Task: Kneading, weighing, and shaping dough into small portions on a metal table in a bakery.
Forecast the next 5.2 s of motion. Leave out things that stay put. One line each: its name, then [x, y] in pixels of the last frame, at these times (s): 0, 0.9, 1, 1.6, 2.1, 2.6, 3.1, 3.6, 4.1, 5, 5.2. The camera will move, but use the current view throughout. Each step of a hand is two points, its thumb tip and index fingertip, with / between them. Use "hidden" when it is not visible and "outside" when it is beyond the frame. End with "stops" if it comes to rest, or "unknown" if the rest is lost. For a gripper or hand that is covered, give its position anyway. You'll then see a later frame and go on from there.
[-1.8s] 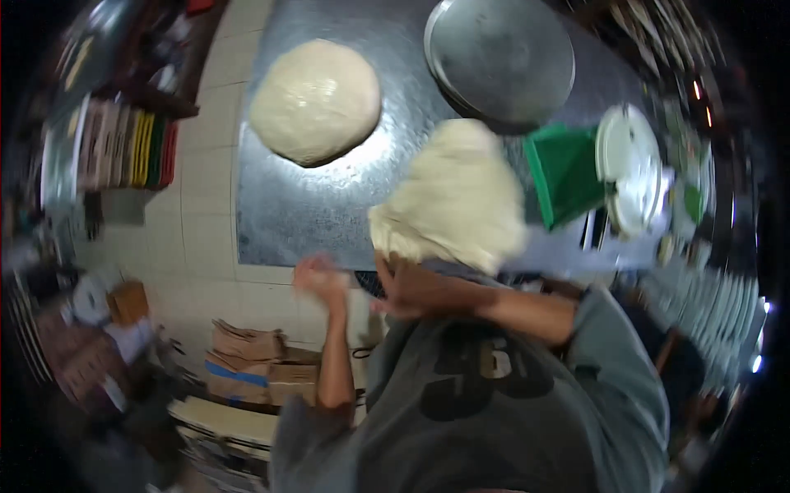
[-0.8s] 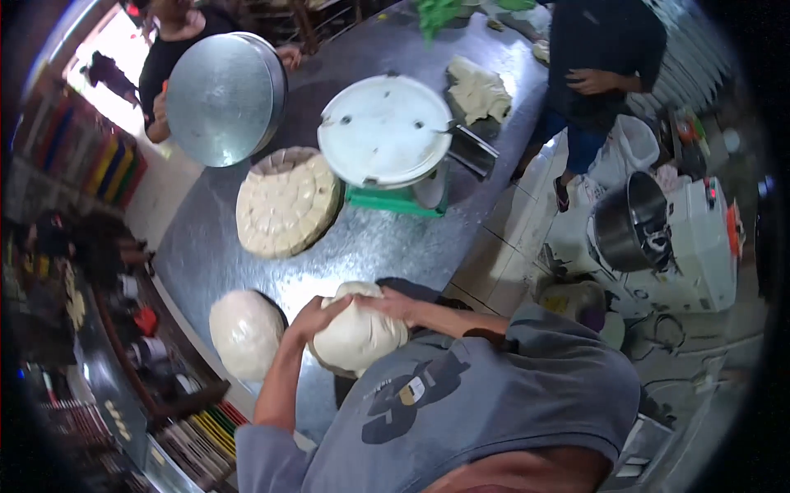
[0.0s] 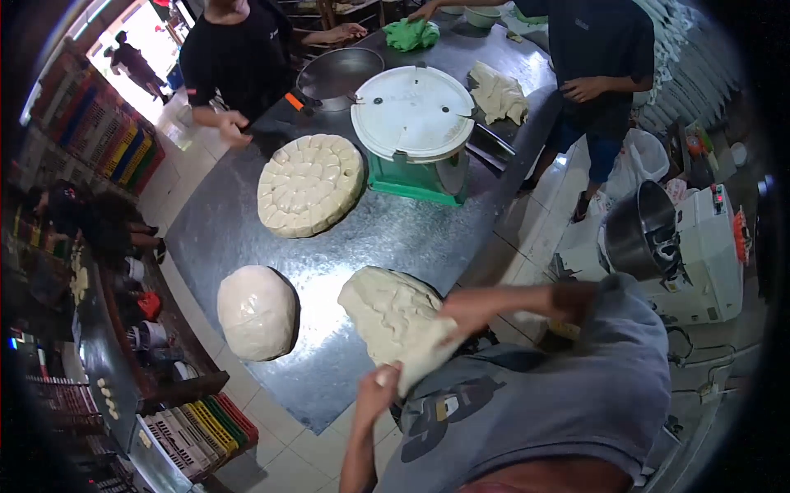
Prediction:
large smooth white dough: [397, 323] [363, 293] [368, 308] [367, 254] [377, 281] [370, 281] [318, 321] [215, 241] stops
left hand: [396, 364]/[394, 371] [362, 248]/[353, 253] [371, 262]/[359, 274] [391, 335]/[363, 323] [328, 282]/[288, 283] [330, 313]/[322, 322] [242, 332]/[250, 304] [264, 334]/[279, 321] [327, 310]/[334, 312] [403, 267]/[372, 261] [399, 262]/[370, 265]
right hand: [438, 344]/[439, 322] [371, 249]/[369, 246] [374, 263]/[365, 274] [390, 336]/[396, 315] [361, 267]/[347, 236] [375, 235]/[377, 213] [259, 275]/[234, 258] [127, 121]/[135, 105] [428, 312]/[431, 306] [508, 151]/[514, 153] [503, 134]/[524, 141]

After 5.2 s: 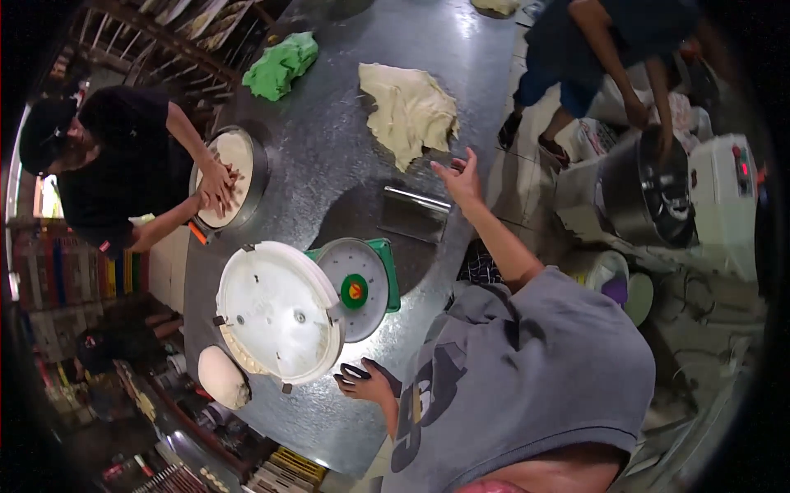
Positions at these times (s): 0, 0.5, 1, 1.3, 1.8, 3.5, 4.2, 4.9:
ragged lump of white dough: [410, 111] [401, 95] [350, 58] outside [158, 310] [256, 319] stops
left hand: [364, 359]/[341, 368] [362, 359]/[344, 377] [362, 359]/[343, 372] [361, 358]/[344, 368] [361, 356]/[343, 366] [229, 425]/[229, 406] [341, 379]/[331, 395] [340, 379]/[330, 395]
right hand: [431, 167]/[466, 152] [409, 102]/[416, 101] [407, 33]/[350, 5] outside [75, 305]/[48, 301] [413, 163]/[412, 153] [431, 161]/[435, 138] [431, 161]/[434, 138]

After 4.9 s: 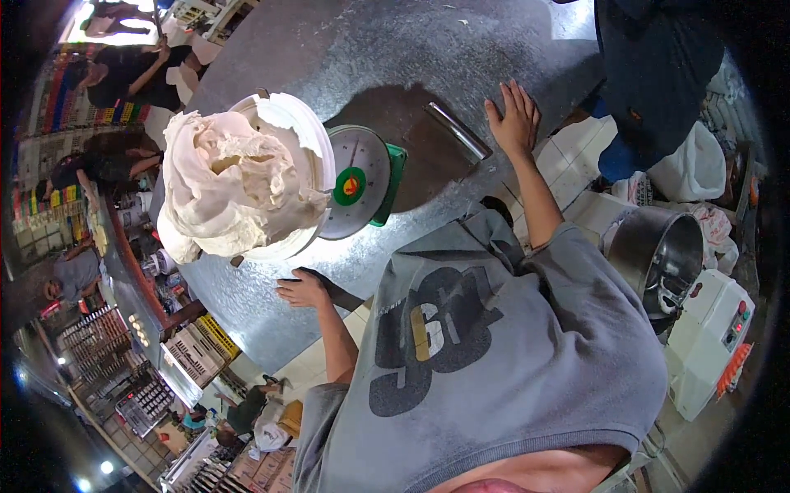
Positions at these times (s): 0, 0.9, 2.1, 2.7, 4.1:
ragged lump of white dough: [235, 182] [229, 182] [272, 304] [299, 286] [299, 286]
green scale with white platter: [323, 180] [323, 180] [323, 180] [311, 171] [359, 27]
metal dough scraper: [453, 138] [453, 138] [453, 138] [453, 138] [474, 132]
left hand: [292, 269]/[276, 281] [186, 230]/[176, 208] [279, 334]/[253, 339] [359, 207]/[317, 198] [279, 232]/[261, 234]
right hand: [488, 103]/[503, 85] [245, 187]/[247, 115] [160, 256]/[122, 211] [370, 171]/[363, 126] [489, 124]/[503, 114]

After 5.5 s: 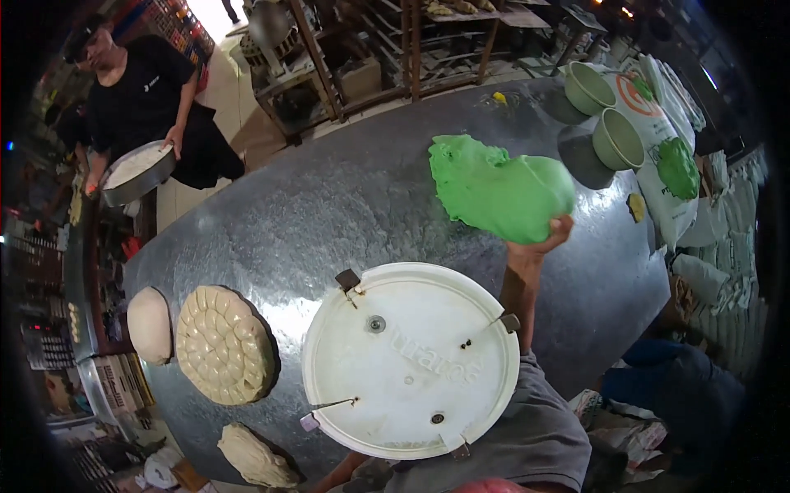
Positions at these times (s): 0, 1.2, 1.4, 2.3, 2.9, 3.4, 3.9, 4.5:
green dough: [504, 191] [552, 447] [409, 383] [417, 263] [398, 280] [383, 258] stops
left hand: [400, 440]/[388, 414] [381, 431]/[367, 421] [362, 440]/[349, 433] [402, 454]/[319, 465] [374, 432]/[350, 425] [392, 431]/[327, 393] [348, 465]/[323, 440] [337, 429]/[328, 430]

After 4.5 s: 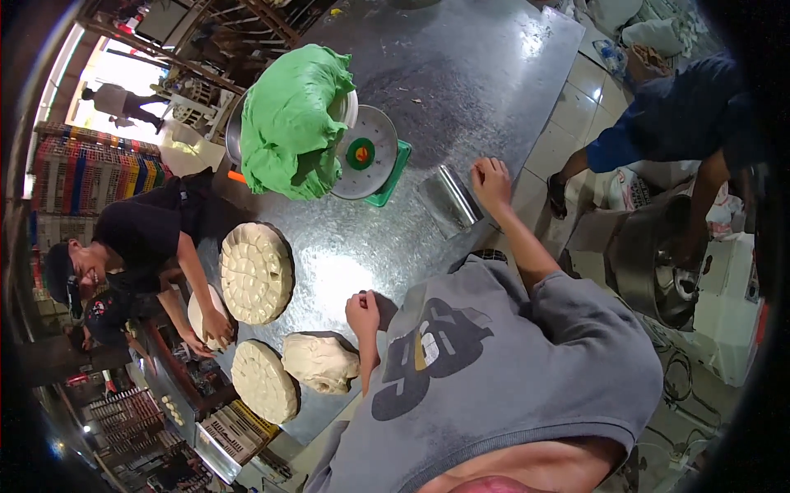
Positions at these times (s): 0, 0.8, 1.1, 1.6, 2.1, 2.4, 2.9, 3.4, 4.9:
ragged lump of white dough: [321, 362] [321, 362] [321, 362] [321, 362] [321, 362] [321, 362] [321, 362] [321, 359] [379, 280]
green dough: [294, 121] [314, 125] [325, 110] [312, 9] outside [434, 51] [437, 64] stops
metal dough scraper: [449, 200] [449, 200] [449, 200] [449, 200] [449, 200] [449, 200] [446, 198] [383, 309] [533, 237]
left hand: [370, 291]/[366, 300] [300, 191]/[268, 144] [297, 156]/[277, 123] [232, 12]/[233, 6] outside [132, 231]/[110, 214] [343, 400]/[342, 403] [295, 343]/[284, 341] [345, 318]/[354, 307]
right hand: [473, 166]/[478, 166] [370, 94]/[321, 61] [328, 86]/[292, 58] outside outside [467, 95]/[462, 71] [465, 193]/[481, 167] [412, 266]/[414, 276] [549, 211]/[543, 209]

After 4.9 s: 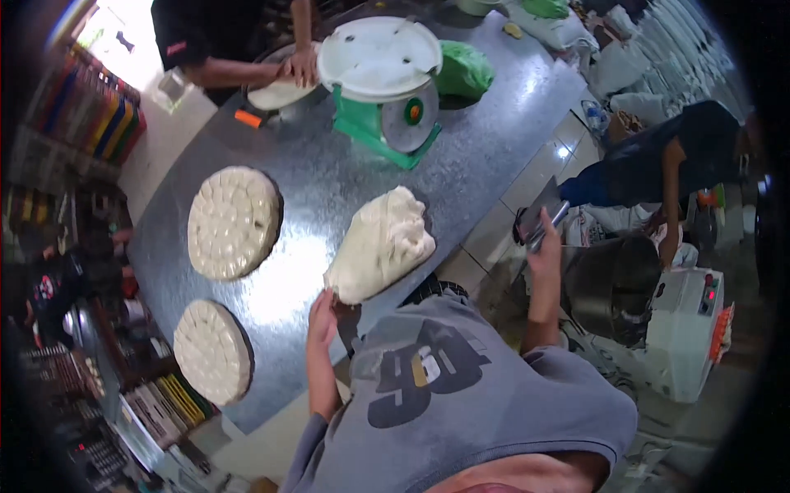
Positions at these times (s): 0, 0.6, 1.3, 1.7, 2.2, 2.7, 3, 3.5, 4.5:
ragged lump of white dough: [380, 245] [369, 250] [369, 250] [369, 250] [389, 235] [374, 241] [380, 235] [498, 116] [540, 85]
metal dough scraper: [542, 216] [335, 265] [291, 302] [321, 282] [392, 258] [447, 238] [428, 221] [601, 144] [438, 188]
left hand: [325, 287]/[335, 279] [302, 302]/[305, 299] [341, 288]/[344, 285] [338, 290]/[336, 297] [359, 286]/[326, 247] [352, 283]/[324, 258] [365, 272]/[354, 245] [515, 145]/[498, 80] [417, 218]/[410, 211]
right hand: [543, 209]/[536, 208] [391, 221]/[394, 208] [358, 240]/[351, 236] [364, 254]/[362, 253] [376, 242]/[377, 240] [419, 226]/[422, 228] [407, 215]/[399, 220] [550, 136]/[538, 122] [433, 186]/[430, 205]

